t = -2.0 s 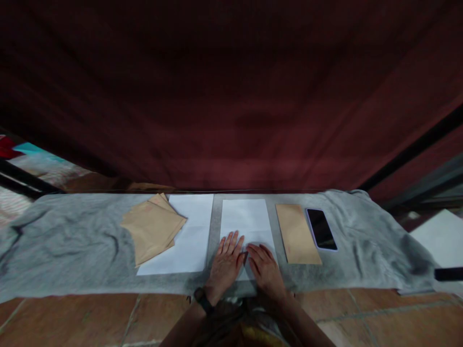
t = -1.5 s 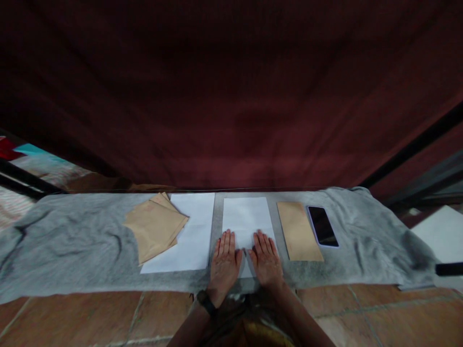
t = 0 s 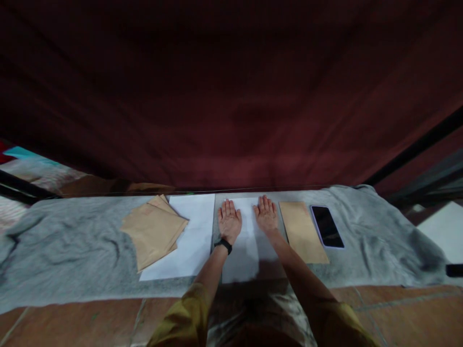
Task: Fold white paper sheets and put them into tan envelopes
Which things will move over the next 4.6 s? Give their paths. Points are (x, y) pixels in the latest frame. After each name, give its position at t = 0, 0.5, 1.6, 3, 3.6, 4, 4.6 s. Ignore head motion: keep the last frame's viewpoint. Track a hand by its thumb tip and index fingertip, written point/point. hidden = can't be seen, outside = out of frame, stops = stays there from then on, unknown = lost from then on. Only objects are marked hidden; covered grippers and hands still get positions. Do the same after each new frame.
white paper sheet: (248, 236) (248, 236) (249, 237) (248, 250) (250, 252) (249, 246) (249, 237)
left hand: (237, 212)/(230, 202) (237, 212)/(230, 202) (252, 278)/(252, 259) (237, 295)/(245, 291) (228, 285)/(237, 282) (227, 267)/(227, 265) (226, 247)/(223, 242)
right hand: (256, 207)/(261, 198) (253, 240)/(256, 224) (264, 275)/(262, 254) (288, 280)/(277, 267) (282, 277)/(274, 272) (276, 262)/(275, 257) (273, 246)/(275, 246)

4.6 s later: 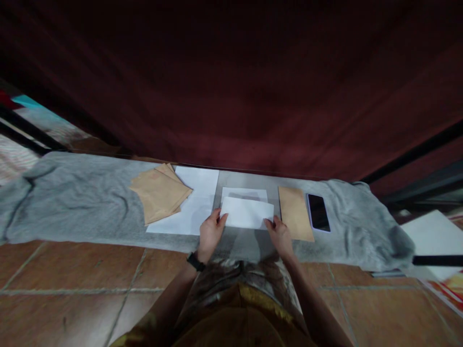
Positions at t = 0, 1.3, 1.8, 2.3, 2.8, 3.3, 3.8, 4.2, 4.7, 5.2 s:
left hand: (225, 216)/(222, 212) (223, 206)/(219, 202) (222, 212)/(219, 203) (245, 221)/(240, 207) (238, 219)/(230, 204) (237, 219)/(229, 205) (249, 212)/(247, 201) (241, 210)/(238, 198) (241, 211)/(238, 198) (235, 208)/(229, 196)
right hand: (267, 221)/(268, 223) (264, 203)/(268, 199) (244, 219)/(244, 207) (249, 221)/(248, 208) (260, 221)/(268, 209) (243, 211)/(242, 201) (251, 211)/(249, 200) (249, 208)/(249, 199) (247, 205)/(248, 194) (257, 207)/(264, 197)

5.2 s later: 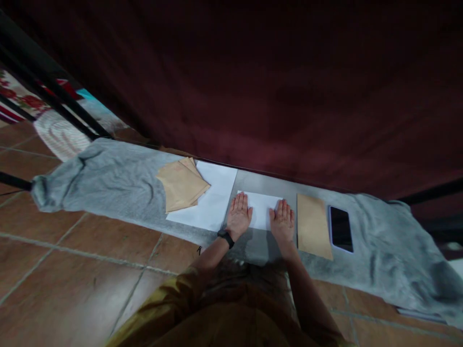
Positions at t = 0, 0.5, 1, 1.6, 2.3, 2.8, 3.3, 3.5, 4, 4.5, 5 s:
left hand: (250, 209)/(245, 196) (265, 213)/(261, 200) (254, 213)/(249, 199) (254, 214)/(249, 200) (253, 213)/(248, 200) (259, 222)/(256, 207) (251, 219)/(249, 205) (251, 218)/(250, 204) (256, 207)/(254, 195) (249, 202)/(249, 192) (248, 197)/(250, 192)
right hand: (272, 211)/(281, 202) (273, 212)/(281, 202) (273, 211)/(282, 201) (261, 225)/(262, 213) (270, 229)/(279, 216) (272, 229)/(278, 216) (257, 211)/(257, 202) (259, 210)/(260, 200) (262, 210)/(263, 199) (274, 212)/(280, 202) (279, 214)/(281, 204)

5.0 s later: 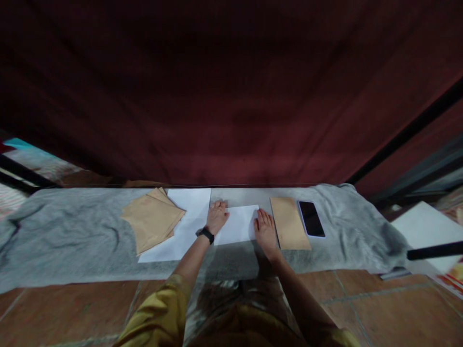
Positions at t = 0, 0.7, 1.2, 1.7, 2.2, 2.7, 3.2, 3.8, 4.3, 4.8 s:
white paper sheet: (237, 224) (247, 221) (241, 231) (240, 247) (246, 231) stops
left hand: (226, 214)/(227, 208) (231, 221)/(234, 220) (225, 226)/(228, 227) (218, 267)/(225, 267) (231, 250)/(237, 246) (234, 254)/(237, 241) (261, 252)/(256, 233) (235, 245)/(229, 229) (235, 245)/(229, 229) (249, 228)/(243, 217)
right hand: (258, 222)/(257, 211) (276, 222)/(277, 210) (279, 228)/(276, 218) (269, 239)/(264, 230) (262, 242)/(256, 231) (250, 251)/(252, 234) (259, 253)/(259, 234) (256, 248)/(261, 231) (250, 230)/(251, 217) (254, 230)/(255, 217)

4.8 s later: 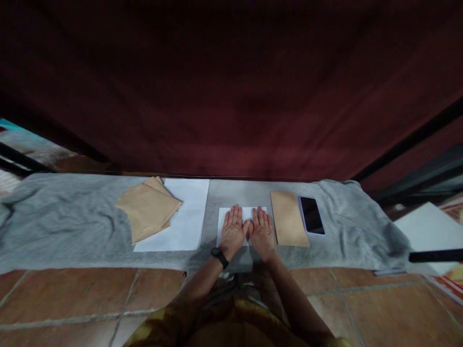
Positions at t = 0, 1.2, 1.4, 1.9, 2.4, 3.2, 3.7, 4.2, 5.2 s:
left hand: (247, 222)/(241, 210) (229, 226)/(222, 212) (233, 231)/(229, 216) (243, 243)/(244, 226) (246, 250)/(240, 230) (229, 245)/(221, 228) (242, 228)/(241, 215) (230, 214)/(233, 206) (224, 243)/(231, 243)
right hand: (252, 224)/(254, 211) (254, 222)/(261, 209) (253, 222)/(262, 210) (246, 235)/(244, 221) (252, 243)/(257, 225) (255, 245)/(263, 228) (248, 236)/(251, 222) (254, 234)/(259, 220) (259, 251)/(251, 245)

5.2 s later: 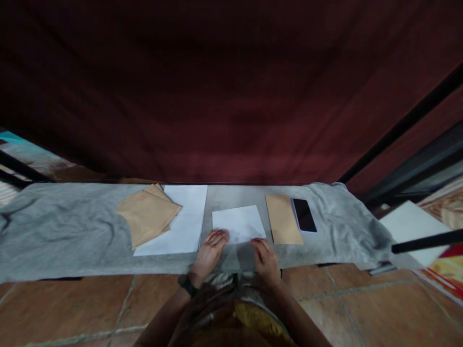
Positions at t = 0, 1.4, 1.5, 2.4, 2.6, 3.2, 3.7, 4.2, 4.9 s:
left hand: (223, 244)/(230, 244) (235, 233)/(233, 220) (233, 233)/(232, 220) (230, 224)/(227, 212) (227, 225)/(222, 212) (226, 225)/(220, 213) (247, 238)/(245, 224) (231, 224)/(226, 213) (221, 225)/(218, 228)
right hand: (256, 249)/(249, 244) (259, 224)/(260, 216) (260, 226)/(260, 217) (243, 222)/(246, 211) (248, 222)/(254, 210) (244, 237)/(247, 223) (251, 239)/(254, 224) stops

